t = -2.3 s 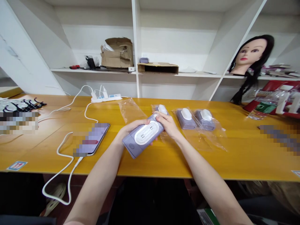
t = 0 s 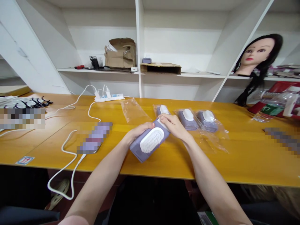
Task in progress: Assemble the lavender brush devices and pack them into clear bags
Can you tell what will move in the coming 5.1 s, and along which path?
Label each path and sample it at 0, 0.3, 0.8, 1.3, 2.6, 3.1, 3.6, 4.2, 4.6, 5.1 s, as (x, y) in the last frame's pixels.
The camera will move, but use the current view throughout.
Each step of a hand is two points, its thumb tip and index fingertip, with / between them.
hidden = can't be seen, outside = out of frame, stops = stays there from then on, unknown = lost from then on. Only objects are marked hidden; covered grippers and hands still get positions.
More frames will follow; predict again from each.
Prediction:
lavender brush device with white oval pad: (150, 141) (150, 141) (148, 139) (151, 148) (145, 159) (138, 145) (135, 136) (144, 133) (146, 134) (155, 118)
small white and lavender insert: (160, 121) (161, 122) (162, 123) hidden (155, 129) (154, 131) (153, 132) (152, 132) (150, 132) (148, 133)
left hand: (155, 124)/(161, 131) (155, 126)/(161, 130) (153, 122)/(163, 133) (157, 129)/(162, 134) (154, 135)/(166, 146) (143, 123)/(155, 132) (134, 113)/(149, 121) (138, 114)/(151, 119) (135, 111)/(152, 115) (132, 114)/(139, 102)
right hand: (159, 118)/(158, 123) (158, 120)/(160, 124) (159, 117)/(155, 120) (157, 123)/(160, 126) (150, 122)/(154, 128) (146, 127)/(148, 129) (149, 122)/(151, 125) (156, 124)/(153, 120) (159, 119)/(155, 112) (158, 134)/(157, 111)

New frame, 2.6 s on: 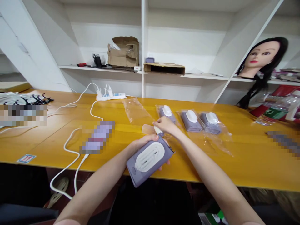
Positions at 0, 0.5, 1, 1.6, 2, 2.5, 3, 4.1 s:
lavender brush device with white oval pad: (150, 160) (142, 146) (139, 136) (147, 133) (150, 135) (159, 118) (167, 122) (162, 128)
small white and lavender insert: (158, 130) (157, 131) (156, 132) (155, 132) (154, 133) (152, 133) hidden hidden
left hand: (159, 136)/(171, 148) (148, 124)/(159, 132) (138, 113)/(153, 121) (142, 114)/(154, 119) (140, 111)/(157, 116) (138, 115)/(145, 102) (153, 130)/(159, 111) (157, 129)/(156, 119)
right hand: (154, 123)/(158, 129) (149, 127)/(151, 129) (152, 123)/(154, 125) (160, 125)/(157, 120) (165, 120)/(160, 113) (162, 135)/(162, 112) (170, 139)/(163, 123) (171, 138)/(164, 117)

